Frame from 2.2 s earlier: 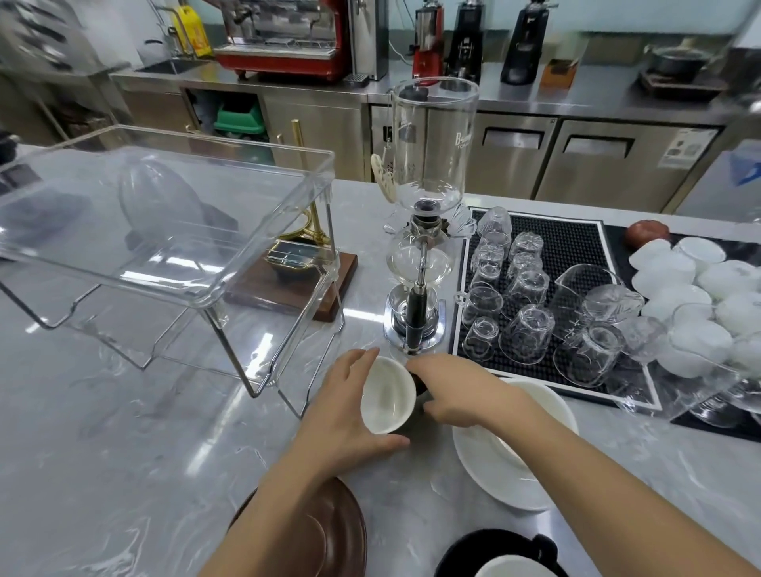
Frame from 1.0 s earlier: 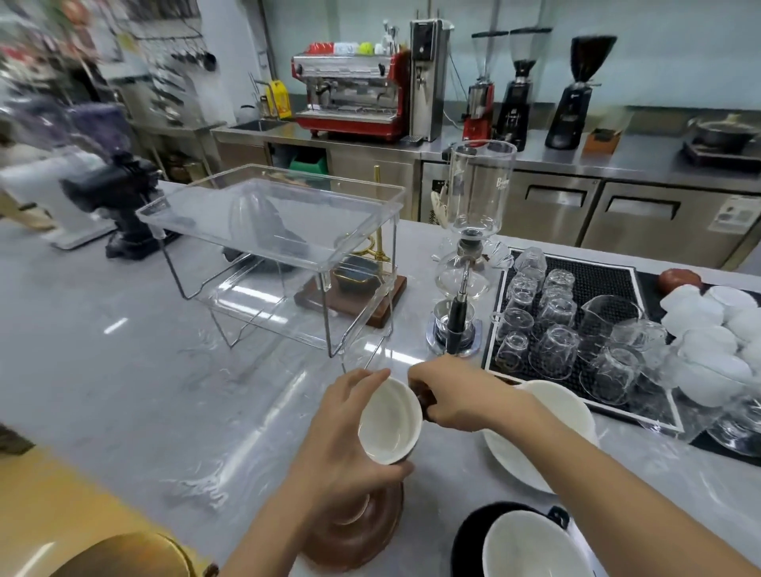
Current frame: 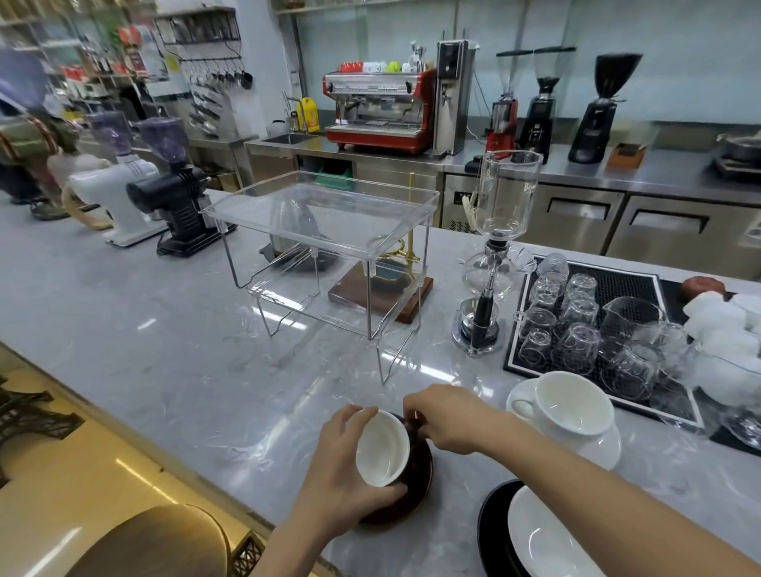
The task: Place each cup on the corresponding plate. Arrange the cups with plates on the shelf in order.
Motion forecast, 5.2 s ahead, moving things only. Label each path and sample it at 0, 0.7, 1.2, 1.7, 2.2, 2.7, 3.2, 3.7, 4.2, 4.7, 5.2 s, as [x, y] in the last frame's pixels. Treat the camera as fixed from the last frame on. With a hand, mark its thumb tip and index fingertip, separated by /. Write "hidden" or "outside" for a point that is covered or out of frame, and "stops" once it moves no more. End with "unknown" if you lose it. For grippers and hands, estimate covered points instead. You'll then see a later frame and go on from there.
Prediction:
brown cup with white inside: [384, 450] [390, 450] [378, 451] [378, 451] [378, 451] [378, 451] [377, 451] [367, 446] [332, 418] [300, 392] [267, 343]
brown saucer: [392, 481] [392, 481] [392, 481] [392, 481] [392, 481] [392, 481] [387, 483] [377, 478] [343, 449] [313, 420] [281, 371]
left hand: [405, 493]/[383, 409] [415, 485]/[382, 400] [387, 484]/[376, 415] [379, 509]/[368, 430] [348, 503]/[347, 424] [332, 453]/[340, 404] [340, 444]/[347, 406] [338, 447]/[341, 410] [293, 447]/[312, 391] [265, 460]/[281, 366] [237, 418]/[247, 318]
right hand: [422, 427]/[408, 417] [422, 438]/[415, 415] [418, 487]/[403, 398] [403, 512]/[414, 414] [380, 517]/[412, 438] [394, 472]/[440, 445] [397, 473]/[428, 467] [387, 468]/[404, 455] [349, 443]/[362, 418] [279, 432]/[328, 387] [245, 378]/[284, 330]

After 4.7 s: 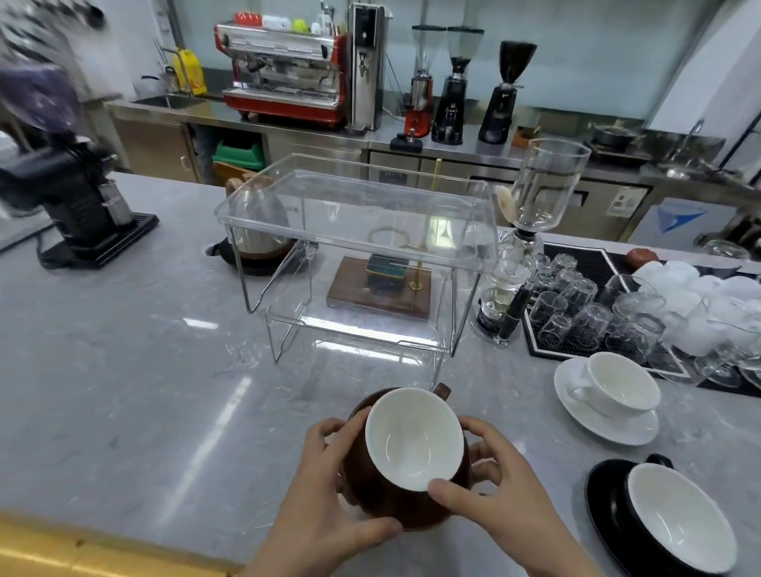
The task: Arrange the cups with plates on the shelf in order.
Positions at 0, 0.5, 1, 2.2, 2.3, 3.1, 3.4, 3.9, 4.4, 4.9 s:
brown cup with white inside: [414, 440] [382, 393] [350, 332] [419, 185] [419, 184] [417, 187] stops
brown saucer: [405, 462] [377, 418] [346, 367] [413, 222] [415, 220] [413, 221] [405, 220] stops
left hand: [398, 536]/[378, 413] [366, 499]/[342, 364] [332, 479]/[304, 296] [401, 244]/[400, 152] [402, 242]/[400, 156] [404, 236]/[382, 169] [383, 182]/[360, 146] [541, 242]/[530, 187] [653, 385]/[632, 335] [678, 465]/[648, 413]
right hand: [429, 501]/[446, 425] [393, 451]/[418, 376] [373, 423]/[395, 308] [428, 188]/[444, 184] [431, 188]/[443, 190] [459, 172]/[461, 181] [492, 162]/[499, 157] [542, 272]/[550, 194] [678, 396]/[687, 316] [709, 477]/[707, 410]

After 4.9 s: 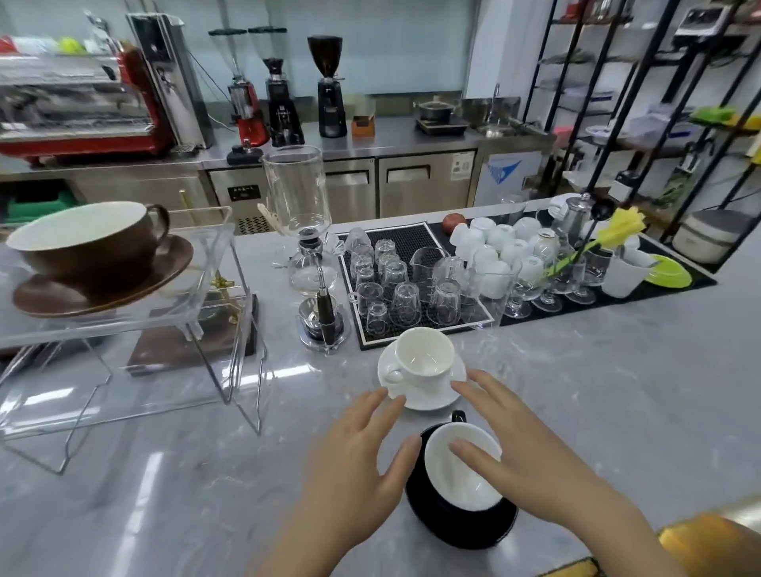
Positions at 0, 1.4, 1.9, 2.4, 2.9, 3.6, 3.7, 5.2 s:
black cup with white inside: [464, 468] [465, 469] [463, 472] [457, 468] [416, 422] [385, 345] [363, 329] outside
black saucer: [460, 497] [474, 486] [472, 489] [464, 482] [414, 414] [358, 299] [333, 279] outside
left hand: [419, 441]/[408, 393] [437, 471]/[420, 462] [440, 480]/[417, 468] [429, 488]/[406, 466] [375, 447]/[355, 405] [319, 377]/[281, 309] [296, 368]/[249, 294] outside
right hand: [449, 439]/[446, 374] [490, 457]/[494, 461] [486, 458]/[496, 469] [480, 455]/[482, 455] [439, 402]/[433, 383] [401, 317]/[375, 270] [383, 303]/[358, 257] outside

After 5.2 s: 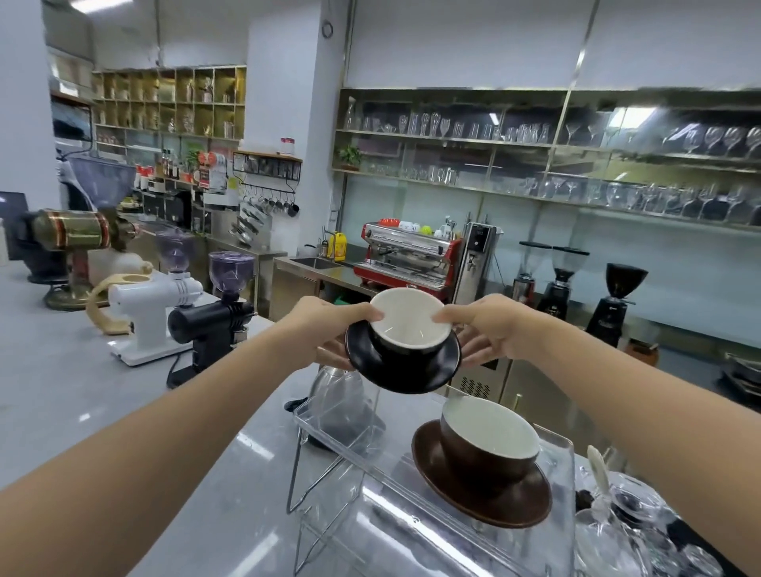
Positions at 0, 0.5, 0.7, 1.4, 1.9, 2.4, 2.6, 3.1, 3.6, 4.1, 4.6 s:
black cup with white inside: [409, 330] [402, 358] [401, 365] [406, 374] [407, 374] [404, 369] stops
black saucer: [403, 358] [393, 382] [393, 387] [396, 394] [397, 394] [392, 399] stops
left hand: [384, 321]/[364, 329] [377, 343]/[357, 350] [378, 348]/[358, 351] [385, 355]/[363, 354] [384, 351]/[362, 356] [382, 324]/[366, 349] [415, 327]/[401, 334] [519, 366]/[509, 322] [663, 461]/[647, 391] outside outside
right hand: [430, 321]/[444, 330] [420, 355]/[442, 362] [421, 359]/[443, 366] [427, 366]/[445, 383] [428, 361]/[448, 383] [447, 347]/[468, 366] [454, 346]/[472, 353] [531, 366]/[540, 312] [687, 463]/[699, 393] outside outside

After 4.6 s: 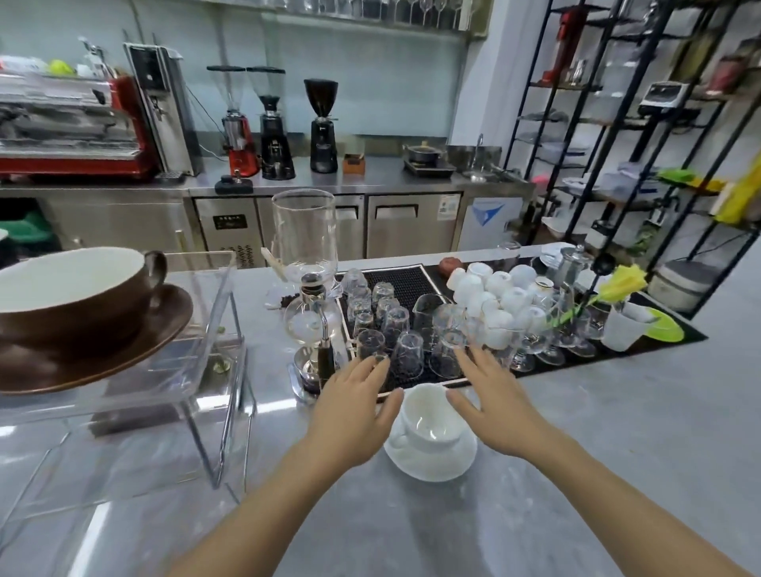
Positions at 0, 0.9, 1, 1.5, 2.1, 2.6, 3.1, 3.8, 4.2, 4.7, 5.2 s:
white cup: [432, 419] [432, 419] [432, 419] [431, 418] [430, 418] [430, 420] [433, 437] [386, 525] outside outside outside
white saucer: [430, 443] [430, 443] [430, 443] [432, 438] [431, 439] [432, 438] [431, 447] [381, 525] outside outside outside
left hand: [399, 389]/[387, 354] [413, 412]/[387, 392] [413, 414]/[381, 394] [417, 420]/[384, 424] [413, 427]/[401, 425] [413, 427]/[404, 427] [414, 453]/[408, 435] [374, 556]/[347, 514] outside outside outside
right hand: [447, 386]/[456, 341] [450, 410]/[455, 370] [451, 411]/[457, 373] [452, 406]/[458, 396] [449, 417]/[454, 417] [447, 415]/[451, 417] [452, 433]/[453, 419] [417, 525]/[400, 479] outside/[337, 548] outside outside

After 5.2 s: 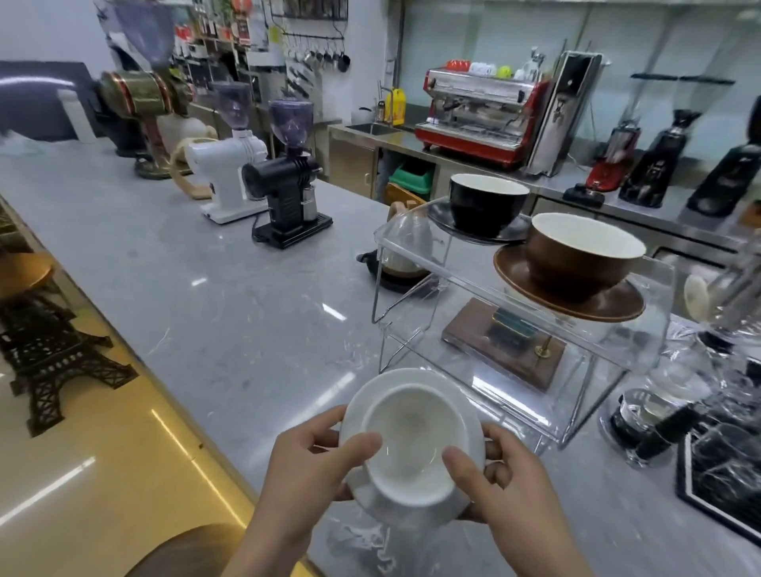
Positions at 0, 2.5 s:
white cup: [415, 444] [487, 318]
white saucer: [413, 450] [479, 334]
left hand: [387, 445]/[381, 413] [472, 270]/[454, 278]
right hand: [443, 466]/[454, 431] [517, 327]/[518, 339]

